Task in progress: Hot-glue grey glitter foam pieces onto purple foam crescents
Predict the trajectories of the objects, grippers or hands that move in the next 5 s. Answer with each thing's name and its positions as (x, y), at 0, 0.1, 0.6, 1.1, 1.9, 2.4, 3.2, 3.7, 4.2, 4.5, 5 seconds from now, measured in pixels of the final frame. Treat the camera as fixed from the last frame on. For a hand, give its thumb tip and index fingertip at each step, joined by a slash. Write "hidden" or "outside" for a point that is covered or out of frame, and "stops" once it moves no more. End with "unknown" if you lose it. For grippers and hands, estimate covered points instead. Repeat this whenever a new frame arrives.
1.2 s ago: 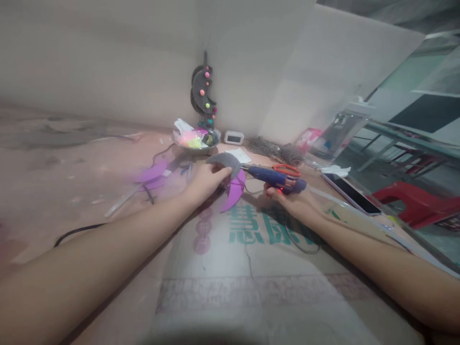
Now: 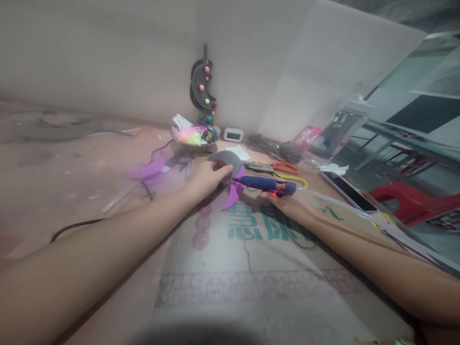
blue hot glue gun: (267, 185) (267, 185) (268, 185) (271, 182) (275, 177) (276, 175) (297, 149) (253, 143) stops
grey yarn strand: (290, 233) (290, 233) (290, 233) (290, 233) (290, 233) (290, 233) (290, 233) (290, 233) (290, 233) (283, 215) (282, 218)
right hand: (258, 192)/(264, 193) (258, 192)/(263, 192) (259, 191)/(264, 193) (262, 188)/(264, 187) (267, 181)/(269, 183) (267, 180)/(268, 179) (293, 150)/(282, 169) (253, 147)/(253, 151) (260, 156)/(259, 158) (249, 175)/(250, 171) (252, 183)/(251, 184)

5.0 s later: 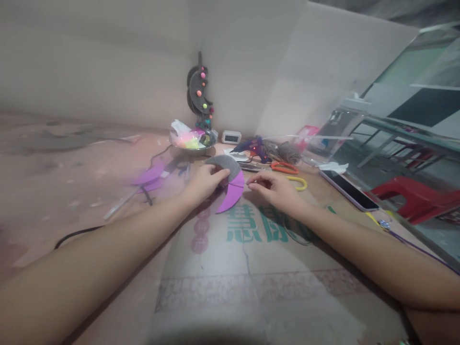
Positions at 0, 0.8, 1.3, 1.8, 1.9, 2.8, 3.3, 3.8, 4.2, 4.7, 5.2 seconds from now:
purple foam crescent half covered in grey: (236, 175) (240, 184) (242, 185) (243, 185) (243, 186) (239, 173) (242, 179) (246, 182) stops
grey yarn strand: (279, 219) (280, 219) (281, 219) (281, 219) (281, 220) (286, 225) (289, 226) (289, 229) (284, 227) (285, 221) (286, 224)
left hand: (230, 170)/(225, 181) (234, 179)/(229, 188) (236, 180)/(230, 191) (237, 181)/(232, 191) (238, 182)/(232, 191) (235, 167)/(228, 174) (235, 167)/(230, 177) (237, 171)/(232, 176) (237, 172)/(232, 178) stops
right hand: (250, 185)/(249, 186) (255, 176)/(255, 179) (256, 175)/(255, 177) (256, 175)/(255, 176) (257, 174)/(255, 176) (246, 181)/(247, 183) (247, 179)/(246, 187) (245, 182)/(245, 189) (244, 181)/(246, 191) (262, 167)/(264, 170) (252, 177)/(249, 178)

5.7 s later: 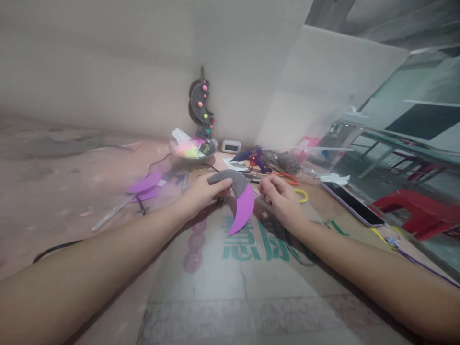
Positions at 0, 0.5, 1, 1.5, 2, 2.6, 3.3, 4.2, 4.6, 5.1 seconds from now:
right hand: (262, 180)/(262, 189) (243, 195)/(246, 204) (248, 188)/(249, 200) (248, 189)/(247, 196) (254, 184)/(254, 193) (251, 186)/(252, 193) (249, 190)/(248, 197) (252, 185)/(251, 198) (248, 190)/(249, 197) (250, 188)/(249, 197)

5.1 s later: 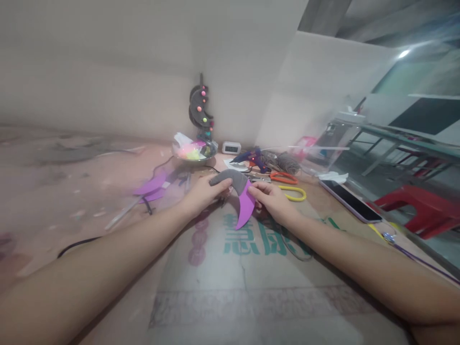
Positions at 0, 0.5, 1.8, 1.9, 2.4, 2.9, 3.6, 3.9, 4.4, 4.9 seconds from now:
purple foam crescent half covered in grey: (243, 189) (243, 187) (247, 178) (246, 179) (244, 189) (244, 192) (257, 177) (252, 176) (239, 178) (221, 174)
grey yarn strand: (283, 240) (287, 236) (290, 241) (289, 239) (288, 240) (287, 242) (286, 236) (285, 234) (277, 230) (275, 213)
left hand: (232, 181)/(226, 190) (233, 180)/(229, 187) (228, 171)/(225, 191) (234, 174)/(233, 187) (232, 179)/(224, 191) (232, 181)/(229, 190) (207, 168)/(205, 156) (235, 170)/(235, 186) (232, 178)/(228, 184) (215, 172)/(213, 176)
right hand: (249, 188)/(249, 197) (246, 188)/(249, 197) (255, 186)/(253, 191) (253, 188)/(253, 195) (251, 188)/(247, 198) (250, 189)/(249, 200) (261, 178)/(262, 189) (263, 182)/(262, 185) (259, 201)/(258, 195) (267, 170)/(269, 162)

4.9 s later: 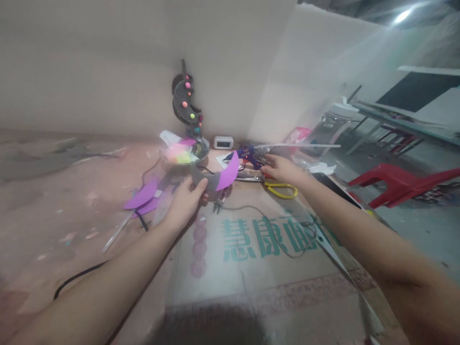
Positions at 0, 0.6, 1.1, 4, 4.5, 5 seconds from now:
blue hot glue gun: (250, 154) (250, 150) (263, 177) hidden hidden (258, 195)
right hand: (261, 170)/(263, 160) (248, 158)/(250, 157) (256, 188)/(253, 189) unknown

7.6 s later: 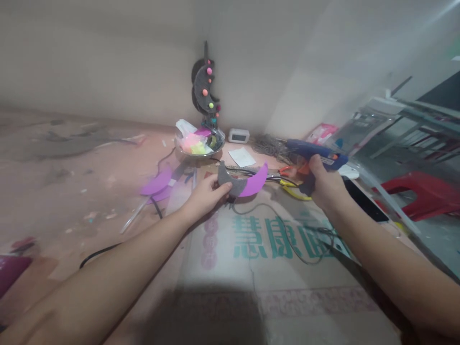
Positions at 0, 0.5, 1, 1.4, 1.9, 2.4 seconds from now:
purple foam crescent half covered in grey: (242, 187) (238, 178) (240, 184) (239, 186) (242, 187) (242, 184)
blue hot glue gun: (316, 153) (285, 179) (279, 185) (273, 191) (306, 144) (258, 150)
right hand: (311, 155)/(297, 164) (277, 187)/(277, 189) (270, 193)/(278, 189) (267, 200)/(275, 192) (297, 150)/(293, 156) (255, 155)/(258, 157)

